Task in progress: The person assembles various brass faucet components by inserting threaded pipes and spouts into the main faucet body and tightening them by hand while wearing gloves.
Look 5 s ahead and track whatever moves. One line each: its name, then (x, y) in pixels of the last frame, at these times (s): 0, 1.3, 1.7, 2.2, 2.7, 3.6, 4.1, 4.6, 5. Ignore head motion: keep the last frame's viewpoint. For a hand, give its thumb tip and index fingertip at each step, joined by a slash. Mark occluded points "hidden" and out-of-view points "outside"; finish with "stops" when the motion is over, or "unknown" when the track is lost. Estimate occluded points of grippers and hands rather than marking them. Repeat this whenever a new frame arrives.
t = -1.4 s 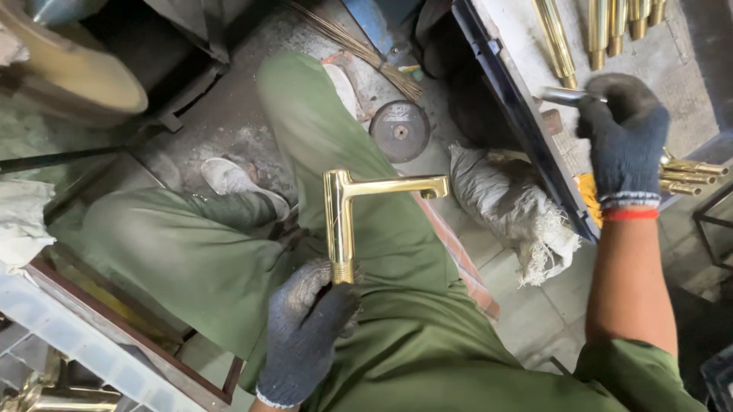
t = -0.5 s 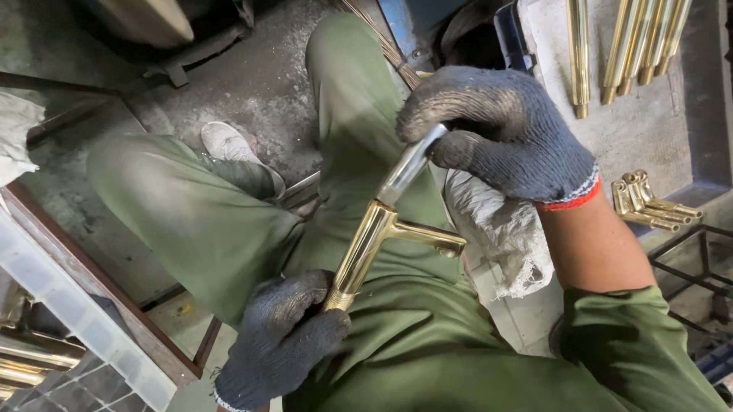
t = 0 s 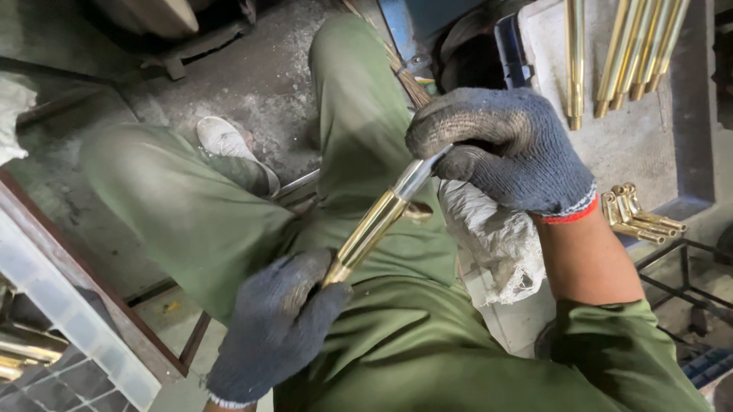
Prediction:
brass L-shaped faucet body: (372, 229) (364, 178) (353, 183) (329, 215) (287, 230) (348, 226) (351, 229) (240, 213) (314, 211)
short silver steel rod: (419, 173) hidden (318, 181) (272, 235) (229, 270) (336, 285) (330, 295) (320, 281) (312, 269)
left hand: (342, 289)/(333, 266) (333, 227)/(327, 208) (241, 223)/(255, 183) (245, 230)/(250, 215) (199, 276)/(199, 254) (353, 301)/(348, 302) (353, 306)/(338, 312) (313, 267)/(298, 260) (322, 281)/(300, 259)
right hand: (440, 164)/(426, 143) (340, 241)/(333, 207) (359, 219)/(360, 192) (380, 221)/(381, 178) (362, 189)/(336, 173) (369, 146)/(352, 143) (388, 139)/(363, 123) (552, 115)/(579, 114) (555, 153)/(553, 159)

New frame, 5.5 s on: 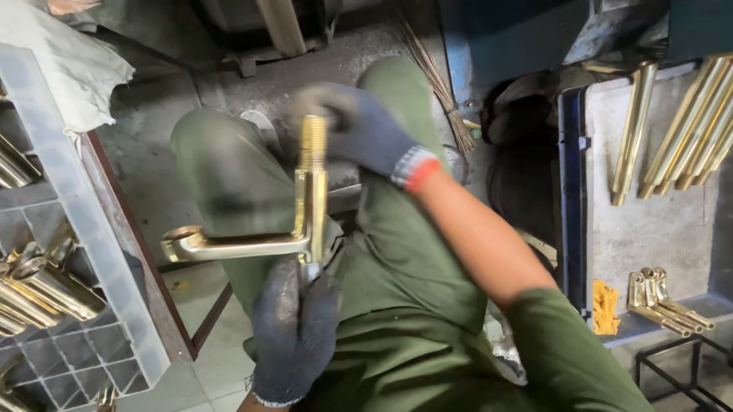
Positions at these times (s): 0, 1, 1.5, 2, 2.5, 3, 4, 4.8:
brass L-shaped faucet body: (310, 215) (365, 220) (358, 233) (297, 164) (290, 73) (292, 73) (296, 72) (304, 181)
short silver steel rod: (310, 272) (336, 284) (314, 289) (239, 192) hidden hidden (262, 80) (247, 219)
left hand: (325, 283)/(317, 273) (355, 294)/(334, 265) (320, 304)/(313, 271) (250, 194)/(246, 174) (237, 79)/(243, 93) (243, 114)/(254, 109) (241, 105)/(244, 101) (260, 210)/(242, 195)
right hand: (319, 133)/(313, 96) (592, 219)/(601, 232) (454, 183)/(438, 151) (362, 133)/(342, 127) (339, 55)/(337, 69) (343, 57)/(343, 71) (349, 53)/(351, 72) (359, 144)/(344, 135)

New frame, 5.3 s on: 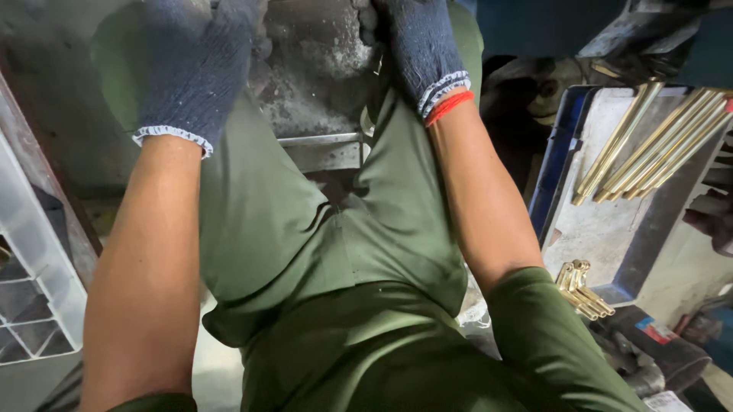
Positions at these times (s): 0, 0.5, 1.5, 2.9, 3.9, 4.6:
brass L-shaped faucet body: (316, 65) (312, 2) (317, 27) (308, 74) hidden hidden
short silver steel rod: hidden hidden (266, 39) (238, 89) hidden hidden
left hand: outside/(253, 16) outside/(256, 11) (246, 33)/(252, 35) (233, 80)/(239, 67) (216, 54)/(226, 29) (219, 39)/(232, 26)
right hand: outside/(368, 7) outside/(387, 9) (387, 11)/(376, 15) (390, 61)/(381, 46) (358, 7)/(349, 23) outside

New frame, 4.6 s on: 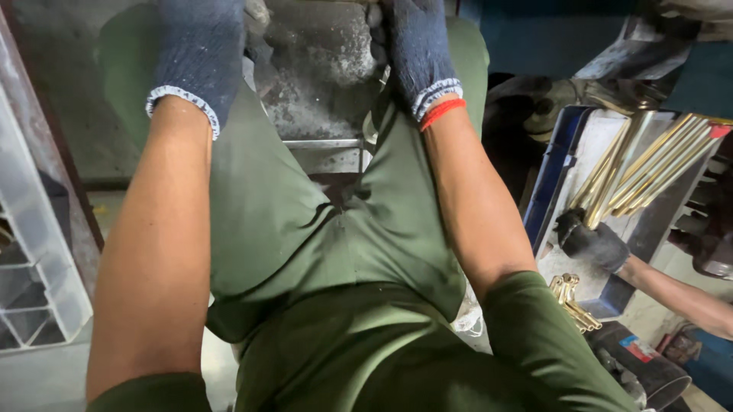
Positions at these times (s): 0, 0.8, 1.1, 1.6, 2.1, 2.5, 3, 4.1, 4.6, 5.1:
brass L-shaped faucet body: hidden outside outside (324, 51) outside outside (303, 186) outside outside (292, 171)
short silver steel rod: hidden hidden outside (243, 55) outside outside (224, 216) hidden hidden (199, 201)
left hand: (239, 38)/(252, 26) (262, 10)/(272, 23) outside/(260, 1) (260, 52)/(266, 51) outside outside (247, 213)/(227, 189) outside outside (225, 198)/(203, 176)
right hand: outside/(384, 9) outside/(403, 7) outside/(394, 13) (412, 29)/(397, 53) outside/(362, 23) outside/(361, 13) (385, 163)/(366, 147) outside/(348, 3) outside (395, 154)/(363, 139)

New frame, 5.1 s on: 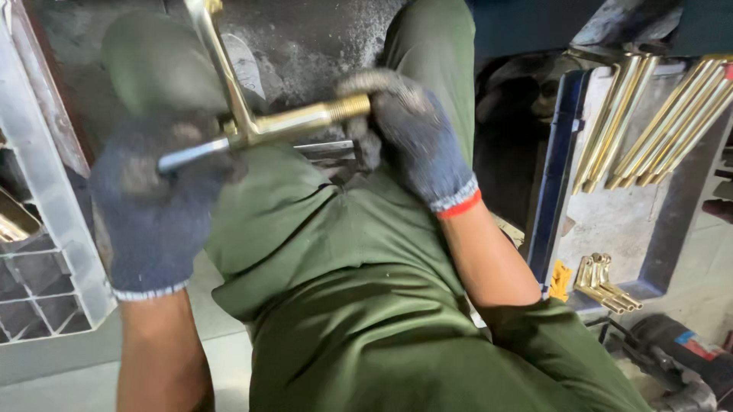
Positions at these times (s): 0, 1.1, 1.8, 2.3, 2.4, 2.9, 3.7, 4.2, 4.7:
brass L-shaped faucet body: (281, 124) (306, 166) (302, 178) (304, 143) (305, 91) hidden hidden (300, 10) outside
short silver steel rod: (195, 154) (226, 196) (223, 230) (226, 172) (236, 107) hidden hidden hidden hidden
left hand: (219, 152)/(197, 130) (263, 201)/(235, 177) (258, 220)/(239, 207) (219, 154)/(234, 138) (264, 107)/(264, 92) (266, 15)/(263, 8) (266, 27)/(264, 20) (247, 33)/(247, 19) outside
right hand: (380, 100)/(349, 92) (401, 140)/(374, 125) (393, 140)/(366, 116) (399, 117)/(374, 103) (391, 76)/(372, 71) (391, 19)/(390, 30) (388, 23)/(387, 26) (381, 12)/(378, 28) outside

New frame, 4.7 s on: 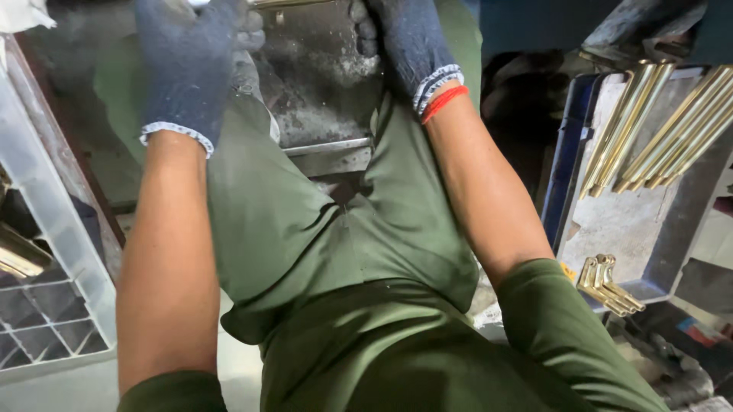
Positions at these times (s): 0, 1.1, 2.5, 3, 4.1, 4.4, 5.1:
brass L-shaped faucet body: (286, 2) outside (339, 222) (360, 220) (380, 239) (383, 242) (365, 253)
short silver steel rod: hidden outside (274, 257) (323, 314) (294, 251) (290, 252) (274, 281)
left hand: outside outside (276, 258)/(271, 235) (343, 309)/(325, 286) (296, 256)/(293, 228) (296, 256)/(283, 220) (280, 278)/(274, 255)
right hand: outside/(358, 10) outside (381, 210)/(382, 191) (374, 205)/(379, 189) (432, 252)/(445, 220) (446, 262)/(462, 229) (436, 248)/(450, 221)

